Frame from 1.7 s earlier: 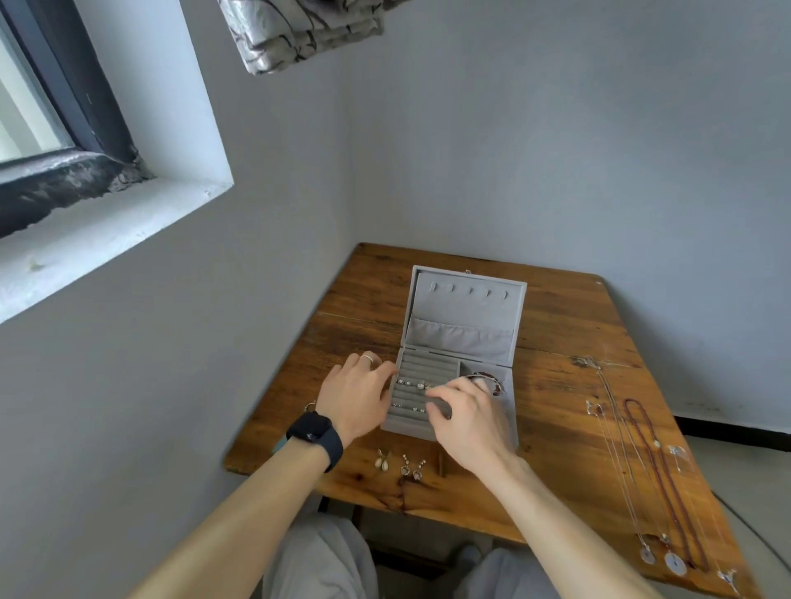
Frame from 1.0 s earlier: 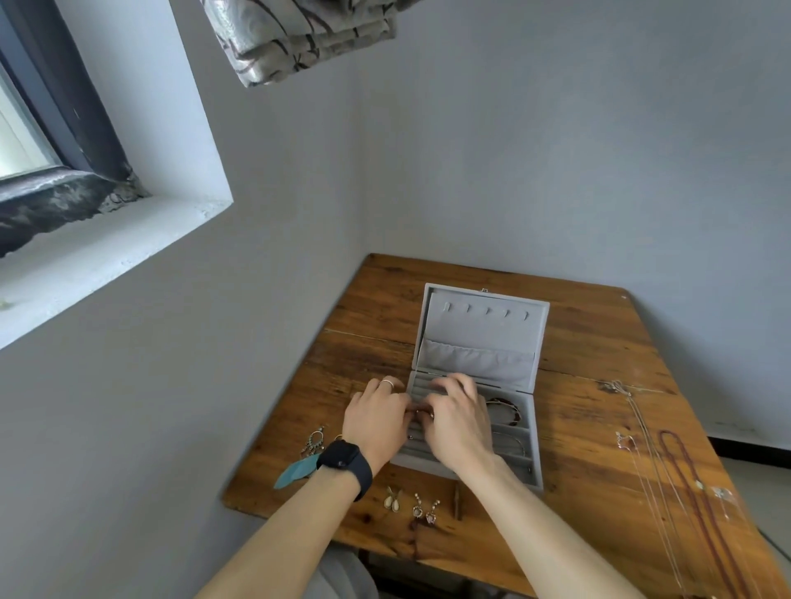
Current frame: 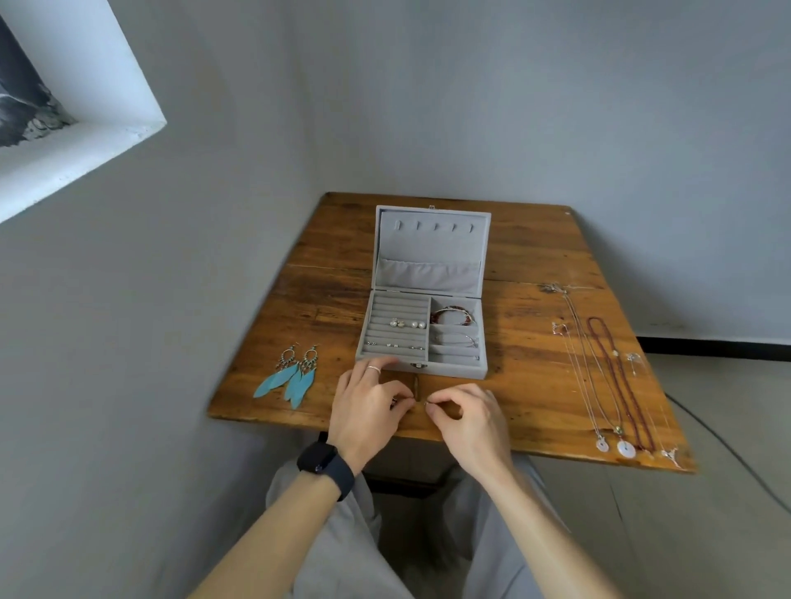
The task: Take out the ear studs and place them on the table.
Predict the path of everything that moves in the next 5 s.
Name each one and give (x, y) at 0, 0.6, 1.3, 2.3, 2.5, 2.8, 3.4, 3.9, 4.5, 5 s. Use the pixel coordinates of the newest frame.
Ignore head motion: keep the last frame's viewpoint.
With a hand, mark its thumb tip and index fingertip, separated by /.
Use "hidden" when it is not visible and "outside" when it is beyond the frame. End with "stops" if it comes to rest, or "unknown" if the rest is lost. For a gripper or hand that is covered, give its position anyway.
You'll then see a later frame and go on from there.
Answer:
flower stud earring: (393, 322) (393, 322) (393, 322) (393, 322) (393, 321) (394, 320) (393, 321) (373, 339) (441, 396) (449, 401)
flower stud earring: (402, 324) (402, 324) (402, 324) (402, 324) (402, 324) (401, 320) (405, 321) (436, 344) (463, 404) (456, 403)
left hand: (411, 397)/(410, 393) (412, 401)/(410, 396) (411, 401)/(409, 396) (382, 324)/(388, 308) (390, 317)/(394, 304) (392, 315)/(398, 310) (391, 322)/(392, 317) (373, 344)/(375, 338) (442, 392)/(440, 380) (445, 398)/(446, 385)
right hand: (428, 406)/(428, 401) (427, 405)/(431, 401) (428, 408)/(432, 399) (418, 333)/(415, 323) (407, 322)/(406, 312) (404, 323)/(401, 320) (399, 321)/(404, 320) (435, 352)/(437, 342) (462, 412)/(459, 401) (455, 406)/(455, 393)

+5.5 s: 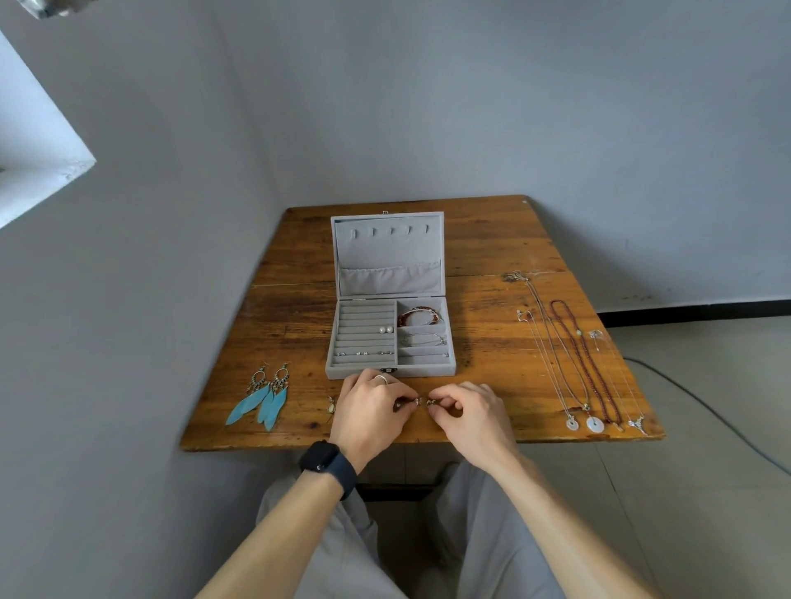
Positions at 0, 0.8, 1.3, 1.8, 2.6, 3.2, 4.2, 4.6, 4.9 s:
large pearl stud earring: (382, 330) (382, 330) (382, 330) (362, 344) (326, 369) (325, 433) stops
large pearl stud earring: (389, 329) (389, 329) (389, 329) (383, 342) (372, 368) (339, 433) (334, 426) stops
left hand: (414, 395)/(414, 385) (411, 395)/(414, 383) (377, 348)/(379, 338) (380, 318)/(386, 313) (327, 373)/(327, 362) (323, 434)/(321, 423) (321, 433)/(319, 418) (322, 436)/(321, 417) (314, 421)/(314, 404)
right hand: (430, 403)/(428, 392) (433, 406)/(433, 394) (426, 364)/(421, 352) (387, 321)/(385, 314) (371, 373)/(372, 370) (337, 439)/(339, 428) (337, 440)/(334, 420) (338, 442)/(337, 421) (345, 436)/(342, 418)

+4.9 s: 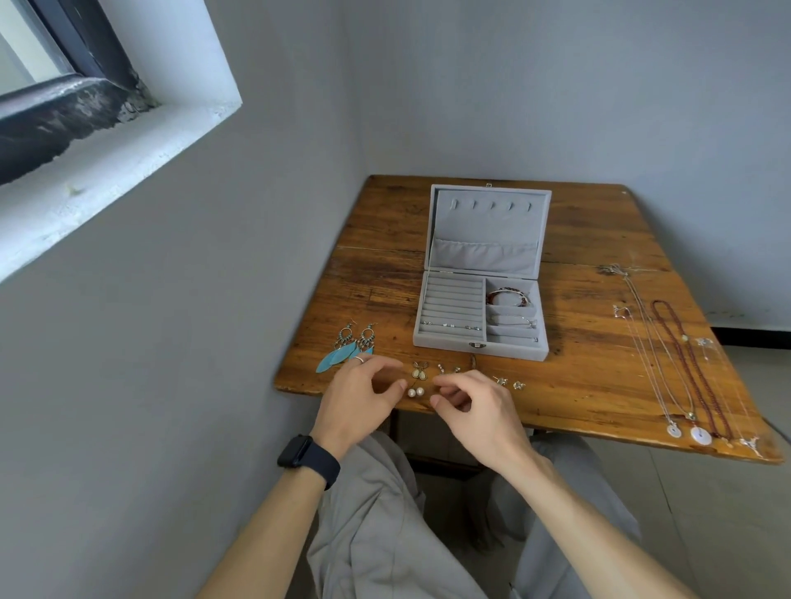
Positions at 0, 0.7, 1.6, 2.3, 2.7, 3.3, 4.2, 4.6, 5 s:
tiny silver stud earring: (426, 322) hidden hidden (430, 319) (446, 390) (443, 395) stops
tiny silver stud earring: (433, 324) (429, 319) (539, 380) (541, 385) (490, 390) (452, 395) stops
left hand: (404, 380)/(403, 364) (430, 335)/(422, 299) (419, 308)/(421, 314) (426, 315)/(428, 316) (443, 393)/(442, 390) (443, 396)/(440, 392) (441, 396)/(439, 391) (437, 398)/(436, 388) (404, 345)/(395, 309)
right hand: (434, 398)/(431, 381) (431, 317)/(429, 310) (544, 383)/(543, 385) (542, 390)/(541, 381) (494, 394)/(490, 389) (453, 399)/(452, 386) (454, 403)/(456, 389) (460, 407)/(458, 392) (477, 381)/(471, 365)

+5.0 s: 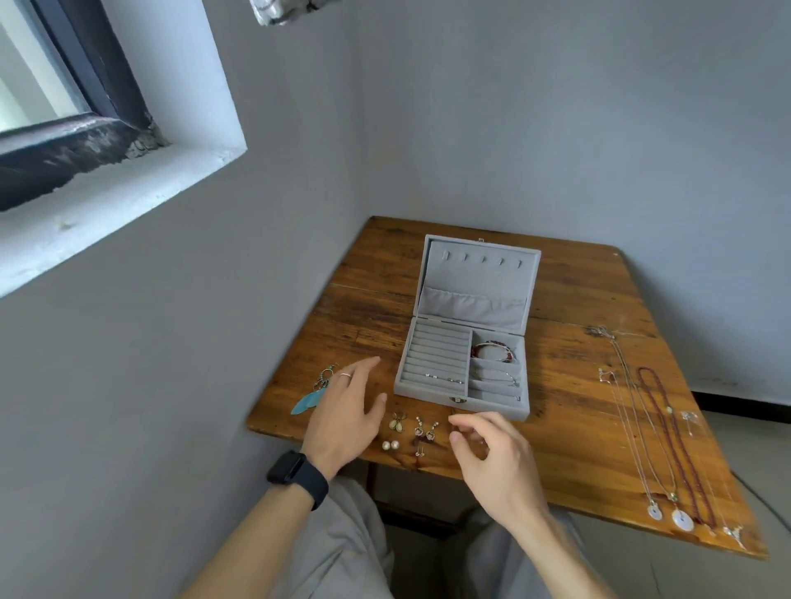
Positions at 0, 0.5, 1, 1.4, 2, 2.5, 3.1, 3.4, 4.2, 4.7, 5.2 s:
small crystal stud earring: (428, 375) (428, 375) (428, 375) (428, 375) (427, 364) (427, 353) (386, 401) (386, 403) (452, 453) (457, 453) (448, 445)
small crystal stud earring: (434, 377) (434, 377) (432, 371) (482, 388) (545, 440) (537, 445) (458, 453) stops
left hand: (384, 392)/(378, 354) (415, 368)/(412, 337) (413, 368)/(408, 338) (414, 364)/(419, 343) (425, 365)/(429, 364) (425, 353)/(423, 350) (385, 401)/(384, 398) (385, 404)/(384, 401) (449, 454)/(447, 448) (454, 452)/(450, 442) (444, 440)/(446, 431)
right hand: (454, 436)/(450, 419) (443, 369)/(438, 358) (432, 367)/(431, 359) (481, 393)/(481, 395) (540, 446)/(543, 441) (538, 453)/(535, 444) (461, 456)/(461, 447) (458, 456)/(459, 444) (515, 466)/(532, 446) (519, 468)/(537, 447) (520, 471)/(537, 448)

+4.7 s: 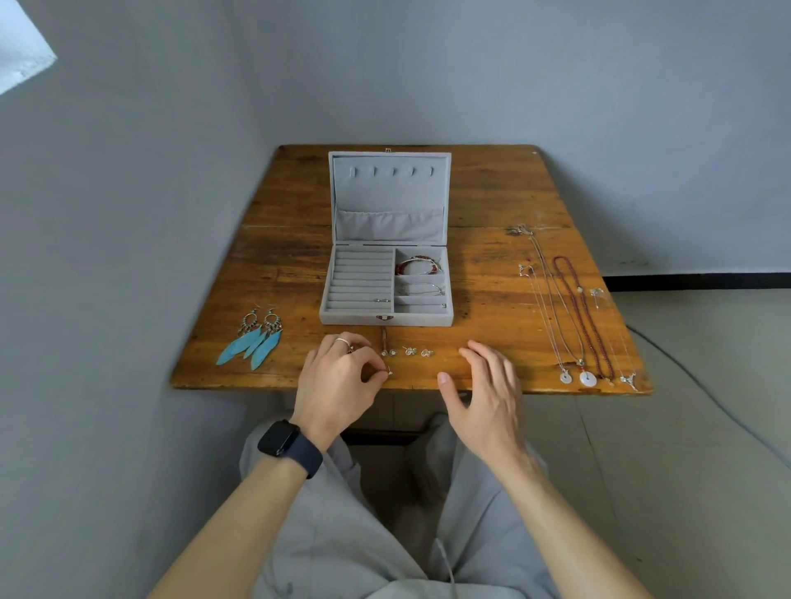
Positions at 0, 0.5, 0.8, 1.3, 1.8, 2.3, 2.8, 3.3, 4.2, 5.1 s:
tiny metal stud earring: (387, 300) (387, 300) (387, 300) (387, 300) (387, 300) (387, 300) (379, 300) (395, 295) (460, 347) (452, 349)
left hand: (384, 372)/(380, 365) (373, 364)/(374, 354) (372, 365)/(374, 353) (383, 369)/(377, 363) (360, 336)/(359, 324) (342, 296)/(337, 272) (342, 294)/(335, 268) (341, 295)/(336, 272) (380, 294)/(389, 291) (379, 292)/(384, 289)
right hand: (445, 374)/(462, 353) (446, 376)/(462, 354) (444, 374)/(461, 353) (445, 375)/(462, 353) (445, 377)/(461, 355) (432, 356)/(438, 337) (373, 298)/(375, 293) (398, 296)/(396, 296) (460, 349)/(462, 349) (454, 355)/(452, 352)

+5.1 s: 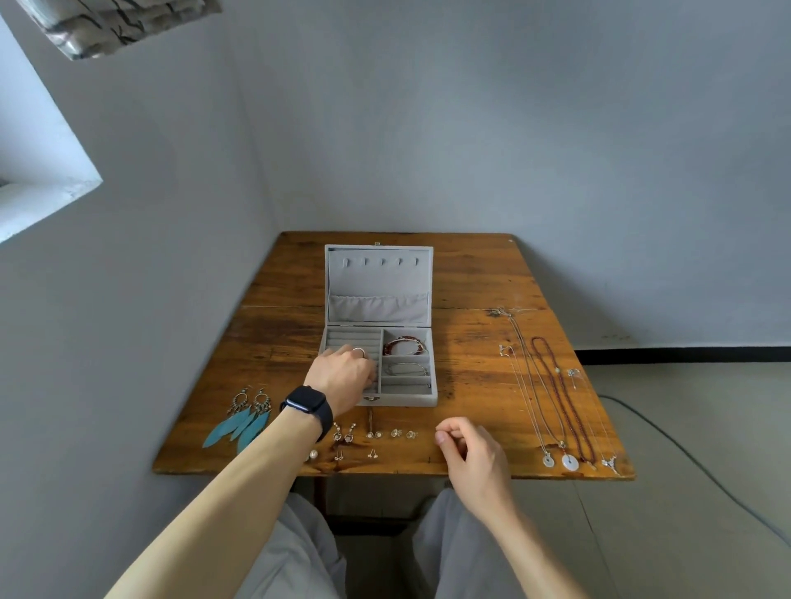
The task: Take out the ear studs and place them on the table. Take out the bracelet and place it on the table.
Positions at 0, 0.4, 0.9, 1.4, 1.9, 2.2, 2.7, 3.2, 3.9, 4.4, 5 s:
tiny metal stud earring: hidden (380, 430) (397, 453) stops
tiny metal stud earring: (438, 431) (435, 439) (411, 456) (415, 457) (411, 458) stops
silver bracelet with red beads: (405, 345) (405, 345) (405, 345) (405, 345) (405, 345) (405, 345) (405, 345) (401, 344) (462, 408) (484, 407) (464, 341)
dark red bracelet: (402, 347) (402, 347) (402, 347) (402, 347) (402, 347) (402, 347) (402, 347) (402, 347) (401, 344) (386, 330) (378, 358)
left hand: (368, 372)/(373, 369) (375, 431)/(375, 426) (394, 453)/(394, 450) (399, 450)/(397, 449) (399, 450)/(399, 445) (396, 451)/(397, 441) (367, 360)/(363, 332) (362, 357)/(359, 331) (385, 339)/(376, 337) (380, 324)/(375, 325) (362, 347)/(360, 347)
right hand: (439, 438)/(438, 435) (438, 445)/(434, 441) (413, 459)/(410, 453) (416, 460)/(417, 453) (411, 459)/(414, 449) (413, 465)/(414, 455) (425, 376)/(422, 367) (414, 333)/(416, 335) (475, 404)/(471, 405) (490, 402)/(488, 403) (479, 333)/(477, 337)

